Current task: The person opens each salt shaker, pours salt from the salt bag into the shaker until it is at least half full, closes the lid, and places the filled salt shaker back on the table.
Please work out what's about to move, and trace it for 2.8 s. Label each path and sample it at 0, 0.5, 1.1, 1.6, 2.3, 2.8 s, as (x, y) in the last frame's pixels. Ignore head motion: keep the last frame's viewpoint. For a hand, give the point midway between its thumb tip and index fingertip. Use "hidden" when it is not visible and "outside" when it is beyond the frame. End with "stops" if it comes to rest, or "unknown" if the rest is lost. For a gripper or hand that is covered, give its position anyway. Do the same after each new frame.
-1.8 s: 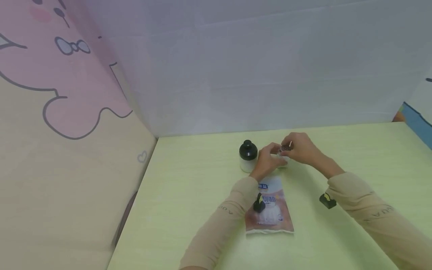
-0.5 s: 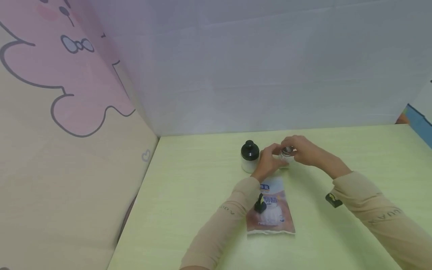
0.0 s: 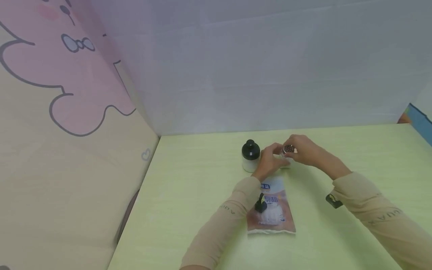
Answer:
right hand: (283, 152) (286, 149) (289, 148) stops

